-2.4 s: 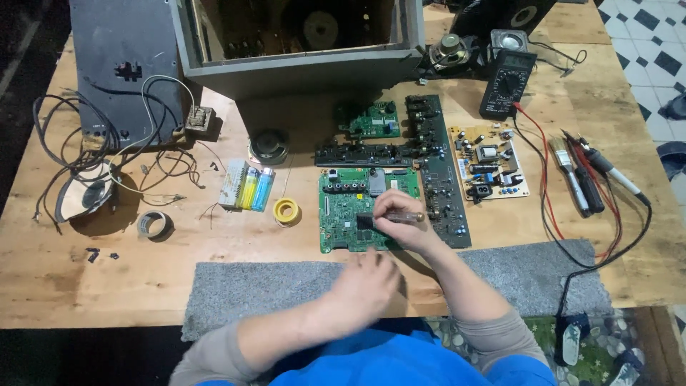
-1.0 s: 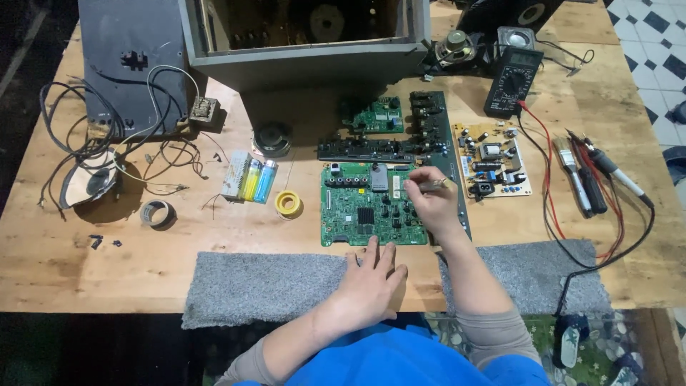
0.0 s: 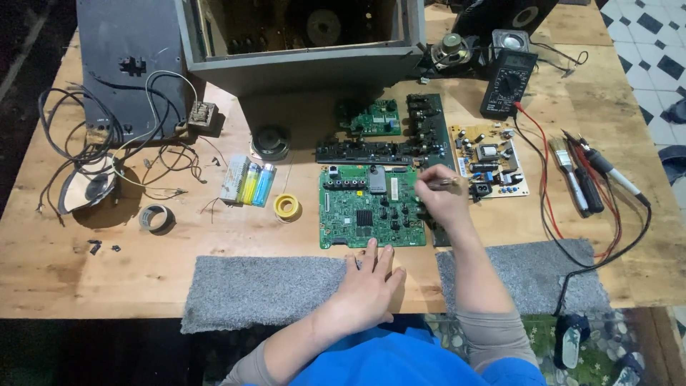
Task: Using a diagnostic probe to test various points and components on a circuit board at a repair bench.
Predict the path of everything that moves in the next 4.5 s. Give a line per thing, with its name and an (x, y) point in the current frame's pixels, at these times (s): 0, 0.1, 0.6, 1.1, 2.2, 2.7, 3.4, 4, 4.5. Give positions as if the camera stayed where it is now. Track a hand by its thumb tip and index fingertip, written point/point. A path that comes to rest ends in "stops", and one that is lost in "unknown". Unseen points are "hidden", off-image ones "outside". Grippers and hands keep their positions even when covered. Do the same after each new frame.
metal pen-shaped probe with brass end: (439, 184) (445, 181) (443, 183) (440, 187) (443, 184) (445, 188) (436, 188) (422, 197) (434, 190)
right hand: (417, 183)/(417, 182) (421, 179)/(422, 177) (423, 180)/(423, 178) (420, 189)/(419, 183) (421, 188)/(421, 182) (424, 191)/(421, 188) (420, 193)/(420, 196) (408, 204)/(408, 206) (417, 199)/(419, 198)

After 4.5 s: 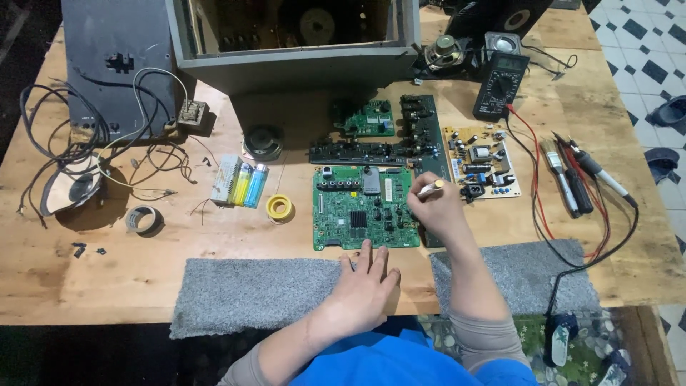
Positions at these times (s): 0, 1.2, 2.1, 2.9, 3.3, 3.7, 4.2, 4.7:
metal pen-shaped probe with brass end: (428, 191) (417, 201) (412, 205) (417, 206) (420, 210) (418, 217) (412, 238) (424, 264)
left hand: (385, 318)/(394, 268) (384, 314)/(393, 270) (383, 311)/(393, 270) (385, 316)/(394, 269) (385, 310)/(394, 270) (384, 314)/(394, 270) (385, 312)/(394, 268) (405, 323)/(410, 262)
right hand: (411, 200)/(413, 199) (402, 212)/(403, 214) (400, 217)/(400, 220) (399, 215)/(397, 216) (400, 218)/(399, 220) (399, 225)/(399, 227) (387, 240)/(392, 235) (400, 246)/(402, 245)

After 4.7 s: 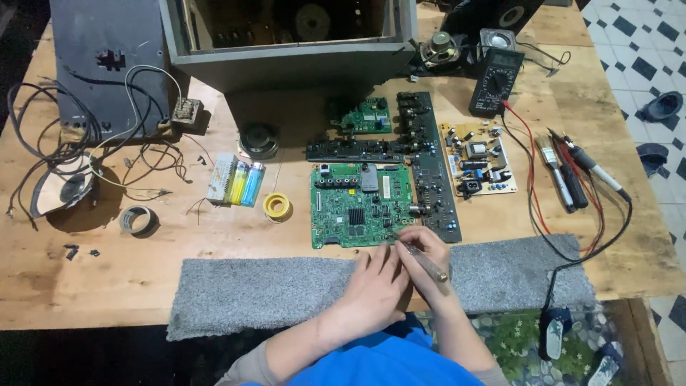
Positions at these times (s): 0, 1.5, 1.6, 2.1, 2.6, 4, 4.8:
metal pen-shaped probe with brass end: (422, 258) (427, 258) (425, 258) (418, 255) (423, 258) (446, 254) (436, 249)
left hand: (404, 318)/(408, 257) (407, 313)/(408, 252) (409, 313)/(408, 252) (407, 315)/(406, 254) (406, 317)/(408, 256) (402, 312)/(409, 266) (397, 306)/(411, 261)
right hand: (398, 241)/(400, 240) (399, 239)/(399, 245) (397, 239)/(398, 243) (391, 241)/(392, 239) (394, 241)/(393, 243) (415, 234)/(416, 239) (405, 236)/(406, 239)

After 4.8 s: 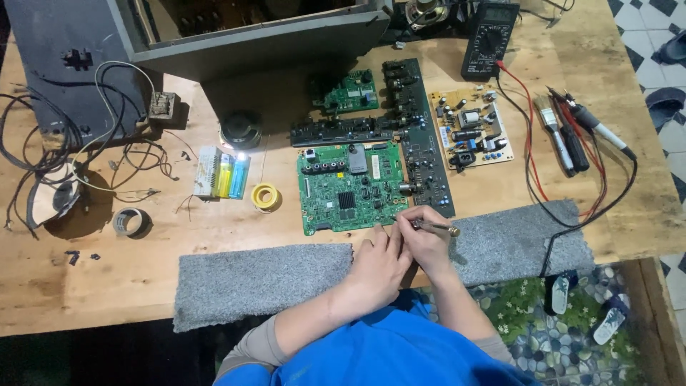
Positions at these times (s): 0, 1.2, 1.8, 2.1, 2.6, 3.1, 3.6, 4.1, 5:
metal pen-shaped probe with brass end: (431, 226) (448, 223) (445, 219) (436, 221) (441, 217) (431, 207) (421, 193) (427, 191) (429, 189)
left hand: (394, 284)/(407, 240) (411, 266)/(414, 247) (412, 277)/(422, 244) (409, 289)/(422, 242) (411, 294)/(423, 243) (415, 287)/(427, 235) (419, 287)/(427, 238) stops
right hand: (400, 215)/(400, 218) (416, 209)/(419, 211) (406, 208)/(412, 208) (403, 213)/(405, 215) (406, 206)/(409, 207) (401, 192)/(402, 198) (397, 191)/(397, 193) (400, 184)/(401, 189) (400, 190)/(398, 185)

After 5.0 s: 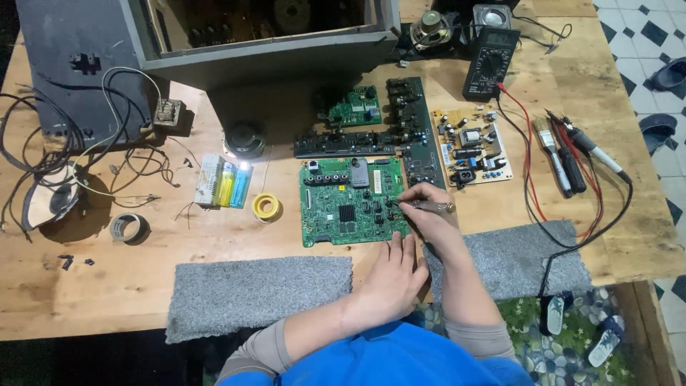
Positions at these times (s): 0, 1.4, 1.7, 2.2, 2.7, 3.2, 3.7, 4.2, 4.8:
metal pen-shaped probe with brass end: (428, 205) (433, 194) (446, 193) (437, 223) (427, 240) (428, 241) (426, 241) (427, 244) (431, 237)
right hand: (399, 204)/(397, 199) (407, 196)/(414, 174) (415, 196)/(420, 185) (407, 214)/(408, 214) (405, 221)/(404, 220) (405, 221)/(406, 223) (402, 222)/(403, 223) (403, 224)/(405, 228) (406, 218)/(408, 221)

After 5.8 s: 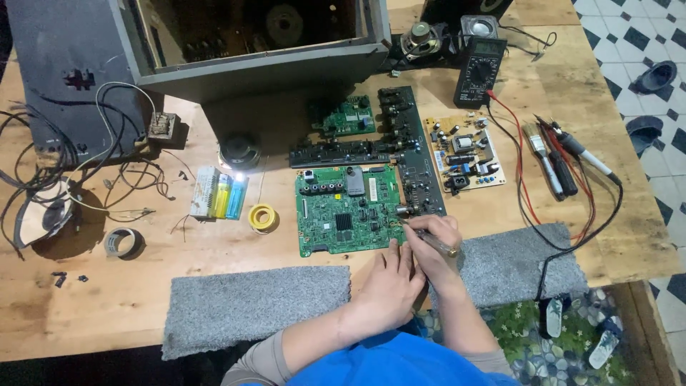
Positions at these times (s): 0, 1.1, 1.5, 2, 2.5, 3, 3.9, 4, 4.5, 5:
metal pen-shaped probe with brass end: (434, 241) (414, 243) (374, 228) (413, 210) (360, 226) (350, 229) (351, 229) (349, 232) (352, 226) (350, 226)
left hand: (414, 305)/(423, 259) (414, 330)/(414, 267) (324, 263)/(323, 244) (322, 254)/(329, 246) (344, 276)/(330, 247) stops
right hand: (403, 225)/(407, 228) (379, 238)/(382, 235) (341, 227)/(343, 227) (372, 214)/(375, 210) (340, 234)/(341, 233) (328, 233)/(327, 231) (325, 228)/(330, 229) (323, 231)/(329, 231) (324, 227)/(328, 226) (322, 228)/(328, 226)

